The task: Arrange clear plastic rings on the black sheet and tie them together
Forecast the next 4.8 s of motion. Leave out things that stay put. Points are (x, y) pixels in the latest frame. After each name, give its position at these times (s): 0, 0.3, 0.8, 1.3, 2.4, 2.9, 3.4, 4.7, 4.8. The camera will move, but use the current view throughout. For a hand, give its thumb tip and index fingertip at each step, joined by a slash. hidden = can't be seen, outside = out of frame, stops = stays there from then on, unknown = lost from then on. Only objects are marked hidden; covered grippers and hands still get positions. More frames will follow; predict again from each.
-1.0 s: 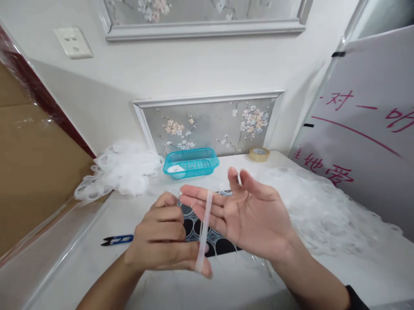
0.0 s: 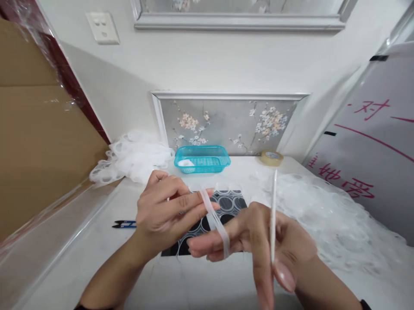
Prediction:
white pen-shaped craft knife: (274, 224) (282, 225) (236, 192) (242, 174) (244, 214) (255, 212) (266, 210) hidden hidden
bundle of translucent plastic rings: (217, 221) (219, 221) (205, 187) (186, 156) hidden hidden hidden hidden hidden
clear plastic sheet of die-cut rings: (204, 224) (204, 224) (204, 224) (204, 224) (204, 224) (204, 215) (201, 216) (210, 239) (210, 240)
left hand: (209, 201)/(213, 197) (209, 199)/(214, 196) (209, 175)/(211, 186) (191, 151)/(192, 153) (187, 226)/(187, 223) (175, 261)/(171, 257) (164, 270)/(147, 279) outside (167, 259)/(165, 267)
right hand: (282, 267)/outside (278, 262)/outside (215, 223)/(206, 224) (219, 184)/(214, 183) (231, 225)/(230, 227) unknown

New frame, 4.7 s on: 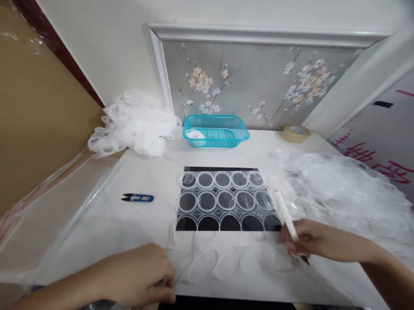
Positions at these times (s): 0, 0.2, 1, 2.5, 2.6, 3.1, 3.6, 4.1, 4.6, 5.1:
white pen-shaped craft knife: hidden hidden (271, 150) (218, 167) (249, 164) (235, 197) (226, 230) (256, 200) (255, 201) (295, 194)
left hand: (173, 296)/(167, 300) (181, 237)/(178, 243) (184, 164)/(183, 166) (192, 247)/(190, 223) (193, 248)/(192, 223) (203, 256)/(206, 221) (203, 255)/(206, 221) (227, 253)/(223, 219) (229, 244)/(226, 216) (235, 247)/(233, 217)

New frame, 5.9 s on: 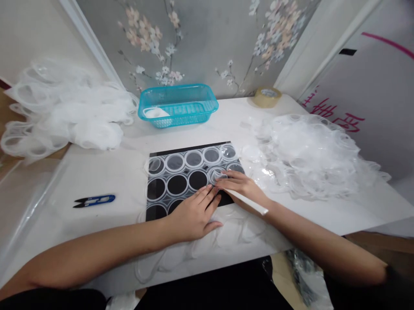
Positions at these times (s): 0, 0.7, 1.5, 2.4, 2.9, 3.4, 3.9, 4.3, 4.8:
white pen-shaped craft knife: (244, 199) (260, 173) (315, 126) (251, 189) (241, 176) (242, 179) (241, 183) (232, 198) (286, 130)
left hand: (223, 226)/(220, 196) (242, 221)/(236, 189) (239, 223)/(235, 191) (241, 223)/(234, 188) (231, 240)/(222, 199) (229, 241)/(222, 202) (225, 241)/(219, 199) (225, 242)/(218, 200) (217, 248)/(216, 205)
right hand: (225, 183)/(217, 183) (240, 175)/(235, 176) (299, 129)/(295, 131) (253, 167)/(244, 167) (218, 182)/(214, 184) (218, 183)/(214, 183) (217, 186)/(212, 183) (226, 178)/(218, 174) (251, 138)/(246, 143)

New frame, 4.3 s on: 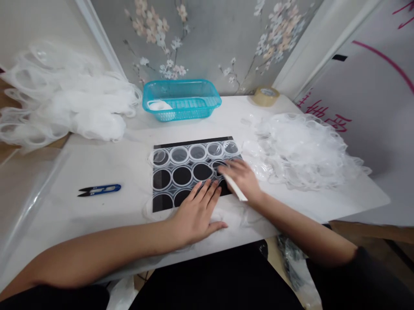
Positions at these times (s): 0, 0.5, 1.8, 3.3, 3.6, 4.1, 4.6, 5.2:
white pen-shaped craft knife: (234, 187) (285, 124) (241, 154) hidden hidden hidden (241, 144) (221, 170)
small bunch of thin clear plastic rings: hidden hidden (225, 157) hidden hidden hidden (209, 158) hidden
left hand: (229, 227)/(221, 189) (222, 231)/(219, 194) (220, 151)/(214, 154) unknown
right hand: (229, 168)/(221, 165) (253, 131)/(248, 136) (229, 162)/(228, 172) unknown

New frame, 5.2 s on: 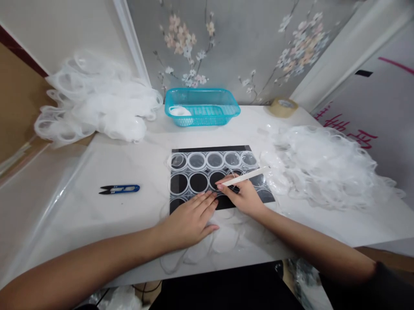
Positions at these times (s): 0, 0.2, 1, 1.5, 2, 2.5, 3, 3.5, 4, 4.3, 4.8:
white pen-shaped craft knife: (242, 177) (243, 179) (307, 140) (228, 180) (222, 177) (221, 183) (250, 153) (210, 169) (199, 180) (197, 185) (245, 128)
small bunch of thin clear plastic rings: hidden hidden hidden (225, 184) (209, 179) (210, 181) (233, 169) (192, 195) (188, 185) (188, 186) (217, 144)
left hand: (219, 229)/(217, 202) (219, 229)/(217, 202) (217, 231)/(218, 204) (215, 238)/(206, 202) (214, 238)/(202, 203) (215, 238)/(202, 204) (213, 239)/(202, 204) (198, 233)/(186, 204) (198, 234)/(183, 208) stops
right hand: (220, 186)/(216, 185) (220, 186)/(216, 186) (265, 142)/(258, 147) (232, 163)/(225, 169) (197, 189)/(191, 188) (197, 196)/(189, 196) (230, 151)/(227, 155) (184, 184)/(180, 187) (176, 196)/(173, 197) (177, 200)/(172, 201) (214, 132)/(212, 136)

